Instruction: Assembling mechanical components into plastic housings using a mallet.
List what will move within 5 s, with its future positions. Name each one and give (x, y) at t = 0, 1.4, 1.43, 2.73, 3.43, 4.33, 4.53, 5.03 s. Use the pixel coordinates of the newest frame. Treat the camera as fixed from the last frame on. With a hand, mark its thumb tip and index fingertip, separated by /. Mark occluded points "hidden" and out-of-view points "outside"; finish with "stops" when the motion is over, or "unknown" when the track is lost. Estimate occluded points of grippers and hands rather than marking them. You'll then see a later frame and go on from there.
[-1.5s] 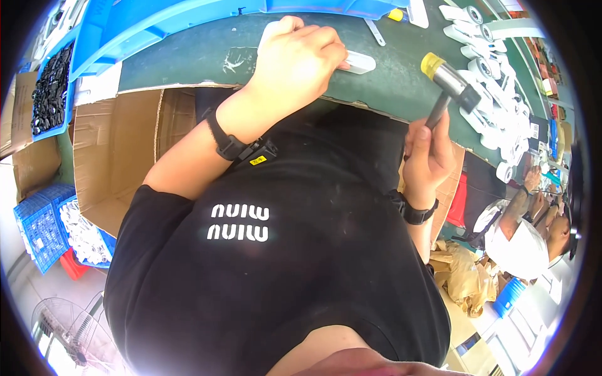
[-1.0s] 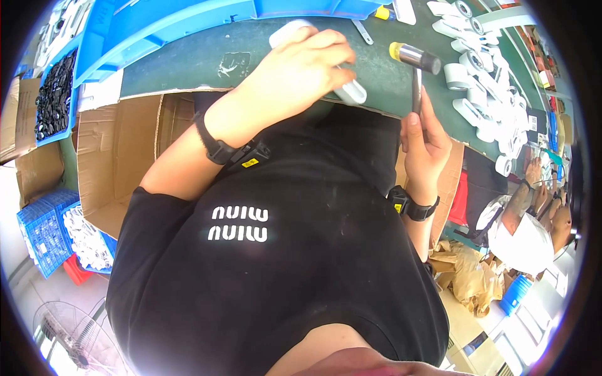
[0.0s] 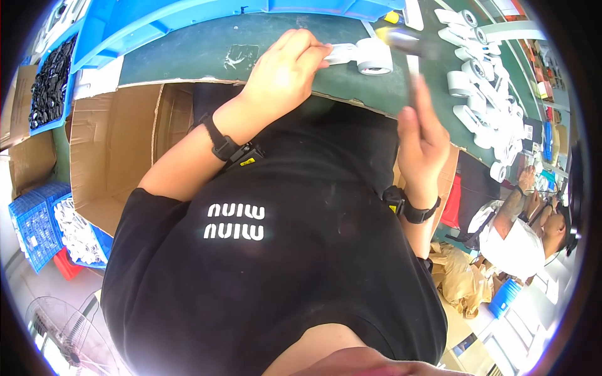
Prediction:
small mallet with yellow and black head: (413, 66) (361, 67) (360, 63) (423, 1) (491, 74) (363, 36) (376, 41) (397, 41)
white plastic housing with round head: (346, 54) (338, 55) (338, 57) (200, 91) (143, 178) hidden hidden hidden
white plastic housing with round head: (413, 13) (413, 13) (413, 13) outside (443, 30) (327, 45) (336, 47) (355, 43)
left hand: (318, 60)/(328, 49) (326, 63)/(321, 28) (325, 63)/(320, 27) (152, 84)/(167, 82) (147, 172)/(148, 176) outside outside outside
right hand: (403, 108)/(412, 76) (378, 102)/(378, 69) (379, 101)/(379, 68) (409, 16)/(426, 21) (475, 79)/(463, 76) (366, 75)/(363, 60) (369, 82)/(366, 65) (384, 75)/(379, 68)

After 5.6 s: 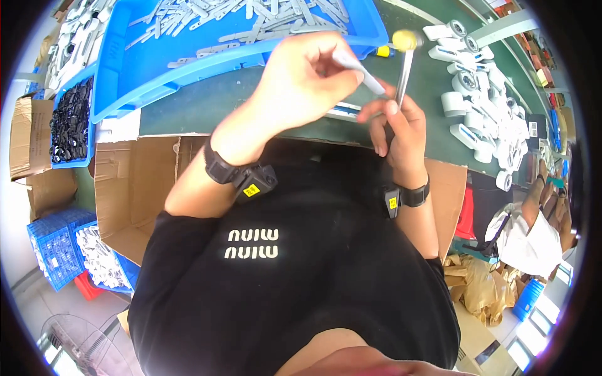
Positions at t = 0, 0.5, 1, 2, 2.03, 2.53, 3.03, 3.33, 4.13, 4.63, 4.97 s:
small mallet with yellow and black head: (405, 73) (388, 70) (382, 74) (370, 81) (370, 82) (414, 127) (398, 123) (404, 125) (388, 104) (416, 101) (395, 106)
white plastic housing with round head: (336, 110) (306, 113) (318, 114) (313, 106) (313, 105) (317, 106) (319, 106) (346, 118) (345, 106) stops
flat grey plastic strip: (358, 70) (338, 103) (338, 106) (350, 109) (350, 109) (351, 110) (351, 110) (342, 133) (338, 103) stops
left hand: (356, 72)/(354, 66) (322, 108)/(322, 84) (322, 111)/(316, 102) (332, 113)/(339, 107) (331, 113)/(340, 107) (329, 112)/(339, 107) (331, 113)/(339, 104) (335, 131)/(352, 126) (330, 115)/(334, 101) stops
right hand: (381, 97)/(369, 93) (367, 98)/(363, 102) (362, 100)/(363, 105) (359, 106)/(357, 107) (359, 107)/(357, 108) (402, 156)/(413, 124) (393, 155)/(400, 126) (397, 154)/(404, 128) (391, 144)/(395, 113) (401, 144)/(408, 114) (403, 146)/(413, 119)

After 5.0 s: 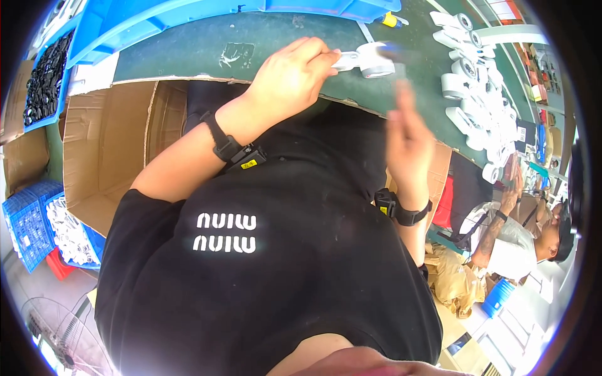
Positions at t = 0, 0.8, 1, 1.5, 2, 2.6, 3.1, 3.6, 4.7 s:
small mallet with yellow and black head: (400, 71) (377, 68) (364, 75) (407, 71) (397, 69) (398, 72) (392, 64) (392, 67) (403, 76)
flat grey plastic strip: (340, 56) (316, 62) (321, 61) (328, 62) (319, 66) stops
left hand: (329, 70)/(338, 56) (331, 72)/(329, 38) (337, 72)/(336, 37) (322, 74)/(322, 60) outside outside unknown
right hand: (404, 114)/(416, 88) (379, 112)/(384, 83) (376, 112)/(375, 83) (411, 94)/(417, 84) (404, 86)/(408, 76) (408, 90)/(412, 82) (402, 80)/(405, 73) (409, 96)/(413, 90) (403, 88)/(408, 81)

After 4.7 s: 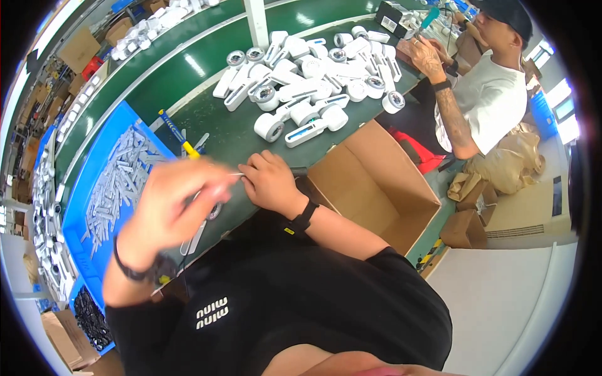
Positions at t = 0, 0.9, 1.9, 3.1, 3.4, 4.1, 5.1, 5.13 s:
small mallet with yellow and black head: (237, 174) (229, 174) (236, 159) (224, 163) (215, 173) (227, 183) stops
white plastic housing with round head: (199, 224) (206, 228) (197, 230) (184, 243) (186, 240) (193, 238) (189, 236) (188, 236)
flat grey plastic strip: (194, 239) (209, 243) hidden hidden hidden hidden hidden hidden
left hand: (219, 185)/(230, 179) (201, 253)/(204, 239) (208, 231)/(199, 225) (190, 238)/(176, 224) (186, 246)/(174, 227) (198, 247)/(182, 228) (219, 220)/(211, 217) (218, 220)/(210, 217)
right hand: (247, 179)/(244, 171) (247, 177)/(245, 171) (254, 169)/(251, 162) (241, 184)/(230, 171) (222, 193)/(223, 184) (232, 212)/(227, 202) (234, 210)/(223, 199) (235, 210)/(224, 199)

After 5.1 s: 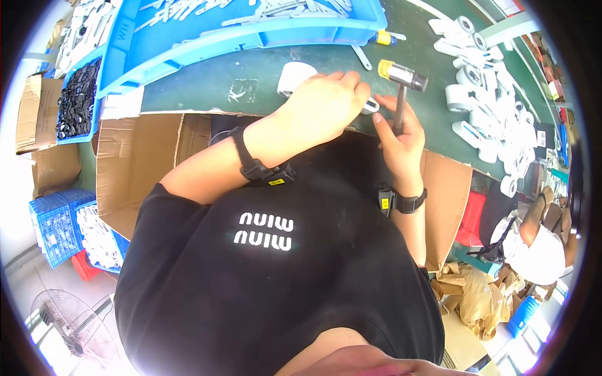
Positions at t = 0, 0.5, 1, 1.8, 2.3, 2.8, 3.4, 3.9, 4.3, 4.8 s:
small mallet with yellow and black head: (402, 96) (403, 98) (401, 101) (409, 99) (427, 105) (422, 78) (400, 72) (378, 74) (374, 78) (377, 80)
flat grey plastic strip: hidden hidden hidden (341, 3) (366, 109) (357, 90) (352, 94) stops
left hand: (352, 107)/(351, 96) (354, 108)/(351, 99) outside (329, 9)/outside (353, 114)/(364, 78) (333, 100)/(338, 75) (335, 98)/(329, 87) (334, 97)/(329, 85) (334, 94)/(331, 84) (333, 94)/(333, 89)
right hand: (376, 116)/(379, 98) (379, 117)/(379, 100) (381, 116)/(379, 102) (381, 114)/(380, 99) (391, 104)/(389, 105) (388, 89)/(386, 92) (377, 92)/(379, 97) (371, 91)/(378, 101) stops

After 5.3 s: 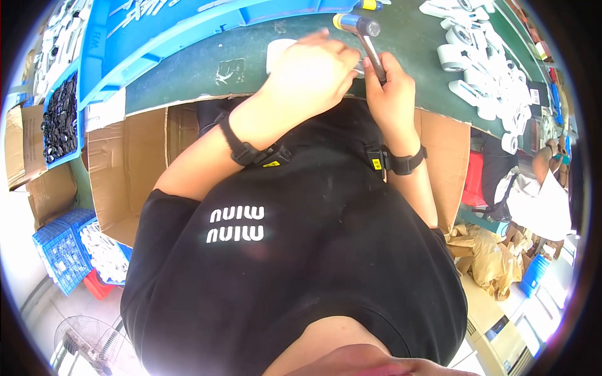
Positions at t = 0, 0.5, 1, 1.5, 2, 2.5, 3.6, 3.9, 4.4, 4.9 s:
small mallet with yellow and black head: (369, 48) (342, 47) (346, 45) (342, 44) (403, 42) (397, 86) (384, 81) (437, 74) (366, 72) (440, 71)
white plastic housing with round head: (314, 62) (315, 54) (326, 55) (321, 54) (323, 59) (320, 58) (341, 63) (344, 62) (335, 62) (343, 62)
flat grey plastic strip: (357, 69) (352, 65) (347, 62) (354, 63) (362, 65) (361, 63) (325, 61) (331, 59) (317, 61) (334, 60)
left hand: (345, 67)/(344, 61) (332, 69)/(342, 63) (342, 64)/(346, 56) (343, 67)/(347, 59) (349, 70)/(352, 60) (350, 70)/(354, 60) (324, 74)/(320, 60) (327, 73)/(323, 60) (328, 71)/(322, 56) (330, 72)/(328, 61)
right hand: (366, 62)/(373, 67) (359, 73)/(363, 69) (356, 67)/(362, 62) (354, 67)/(360, 64) (397, 74)/(396, 52) (407, 120)/(411, 90) (389, 111)/(391, 81) (410, 107)/(421, 70) (383, 103)/(376, 73) (420, 110)/(428, 79)

